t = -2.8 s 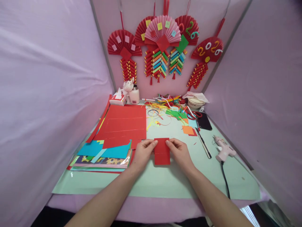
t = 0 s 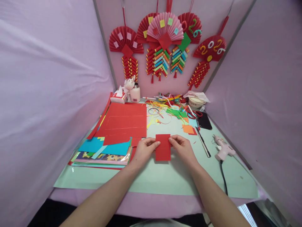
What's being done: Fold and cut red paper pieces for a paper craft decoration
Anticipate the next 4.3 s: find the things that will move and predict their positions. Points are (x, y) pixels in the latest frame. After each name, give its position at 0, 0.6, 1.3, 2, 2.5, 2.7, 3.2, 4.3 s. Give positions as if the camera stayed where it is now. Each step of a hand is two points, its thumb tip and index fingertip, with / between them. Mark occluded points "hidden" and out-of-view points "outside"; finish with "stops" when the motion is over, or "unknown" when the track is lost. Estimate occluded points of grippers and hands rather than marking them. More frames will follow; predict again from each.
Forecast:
small red paper pieces: (163, 148) (164, 148) (163, 147) (163, 147) (163, 143) (163, 143) (167, 149) (163, 140)
left hand: (161, 142)/(160, 143) (161, 142)/(160, 143) (160, 141)/(158, 143) (160, 144)/(158, 146) (159, 142)/(158, 144) (159, 142)/(158, 145) (160, 151)/(164, 153) (160, 144)/(158, 144)
right hand: (170, 138)/(169, 142) (170, 138)/(169, 141) (167, 144)/(167, 146) (167, 144)/(167, 145) (168, 143)/(167, 144) (168, 143)/(167, 144) (173, 149)/(167, 148) (166, 147)/(165, 141)

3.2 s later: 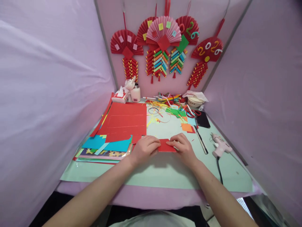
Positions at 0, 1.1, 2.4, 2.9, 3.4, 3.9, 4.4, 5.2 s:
small red paper pieces: (165, 146) (161, 136) (162, 142) (163, 148) (162, 150) (161, 151) stops
left hand: (159, 147)/(162, 149) (158, 140)/(157, 141) (159, 142)/(157, 144) (160, 148)/(155, 150) (158, 149)/(155, 152) (157, 149)/(156, 145) (155, 150)/(154, 145) (154, 149)/(154, 145)
right hand: (171, 145)/(165, 144) (164, 143)/(163, 138) (168, 143)/(167, 142) (168, 147)/(167, 145) (167, 148)/(167, 147) stops

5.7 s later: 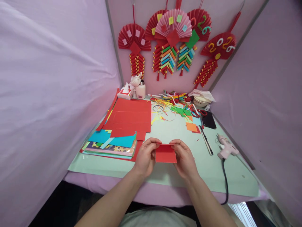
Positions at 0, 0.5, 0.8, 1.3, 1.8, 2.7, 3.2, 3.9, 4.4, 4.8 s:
small red paper pieces: (166, 153) (168, 152) (168, 148) (169, 145) (167, 152) (168, 153) (169, 157) (168, 155) (165, 151) (166, 151)
left hand: (160, 145)/(159, 144) (161, 144)/(160, 143) (160, 142)/(160, 142) (156, 139)/(160, 141) (166, 147)/(166, 146) (168, 155)/(172, 155) (168, 156)/(174, 159) (165, 153)/(169, 158) (163, 149)/(166, 152) (168, 150)/(165, 143)
right hand: (172, 146)/(172, 145) (174, 145)/(173, 144) (175, 143)/(174, 142) (177, 140)/(175, 141) (174, 148)/(174, 145) (171, 152)/(168, 149) (172, 153)/(170, 153) (175, 150)/(175, 155) (175, 147)/(174, 149) (175, 146)/(174, 150)

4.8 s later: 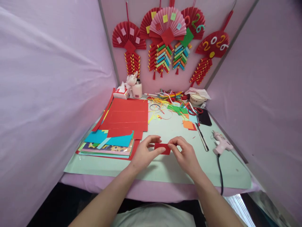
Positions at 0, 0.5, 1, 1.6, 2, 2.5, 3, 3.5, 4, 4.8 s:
small red paper pieces: (162, 149) (167, 151) (170, 150) (172, 141) (167, 139) (165, 141) (158, 135) (166, 136) (163, 138) (164, 147)
long metal craft knife: (202, 137) (202, 137) (202, 137) (202, 137) (202, 137) (202, 137) (202, 137) (202, 137) (200, 134) (188, 152)
left hand: (164, 148)/(161, 141) (164, 148)/(168, 150) (165, 148)/(170, 148) (168, 138)/(170, 141) (164, 137)/(164, 141) (165, 138)/(165, 142) (157, 131)/(159, 134) (165, 136)/(164, 133) (161, 136)/(163, 132) (161, 151)/(167, 141)
right hand: (171, 144)/(170, 148) (173, 147)/(173, 152) (177, 148)/(176, 153) (177, 140)/(177, 140) (174, 137)/(171, 140) (169, 139)/(167, 141) (179, 136)/(177, 140) (171, 137)/(170, 140) (203, 138)/(204, 137) (195, 157)/(189, 152)

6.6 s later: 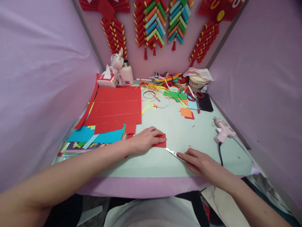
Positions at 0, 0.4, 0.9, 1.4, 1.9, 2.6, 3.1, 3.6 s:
long metal craft knife: (186, 160) (183, 160) (177, 159) (174, 160) (194, 134) (195, 137) stops
left hand: (158, 142)/(168, 142) (158, 142)/(167, 142) (158, 142)/(167, 142) (158, 143)/(167, 142) (158, 138)/(163, 131) (159, 149)/(159, 138) (158, 149)/(157, 141) (156, 147)/(154, 144)
right hand: (186, 160)/(181, 155) (184, 163)/(173, 159) (179, 161)/(169, 158) (173, 162)/(164, 159) (196, 140)/(195, 133) (165, 134)/(161, 135) (164, 134)/(163, 138) (164, 138)/(163, 136)

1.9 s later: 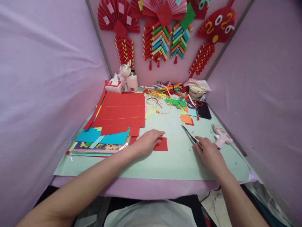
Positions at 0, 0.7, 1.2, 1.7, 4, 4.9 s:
small red paper pieces: (161, 144) (162, 144) (161, 146) (162, 146) (158, 152) (173, 155)
left hand: (160, 140)/(165, 135) (161, 151)/(162, 141) (161, 151)/(160, 144) (159, 149)/(157, 146) (146, 84)/(144, 85) (156, 126)/(156, 128)
right hand: (196, 144)/(195, 138) (168, 137)/(163, 138) (166, 138)/(165, 141) (167, 141)/(165, 140) (161, 153)/(157, 147) (180, 155)/(173, 150)

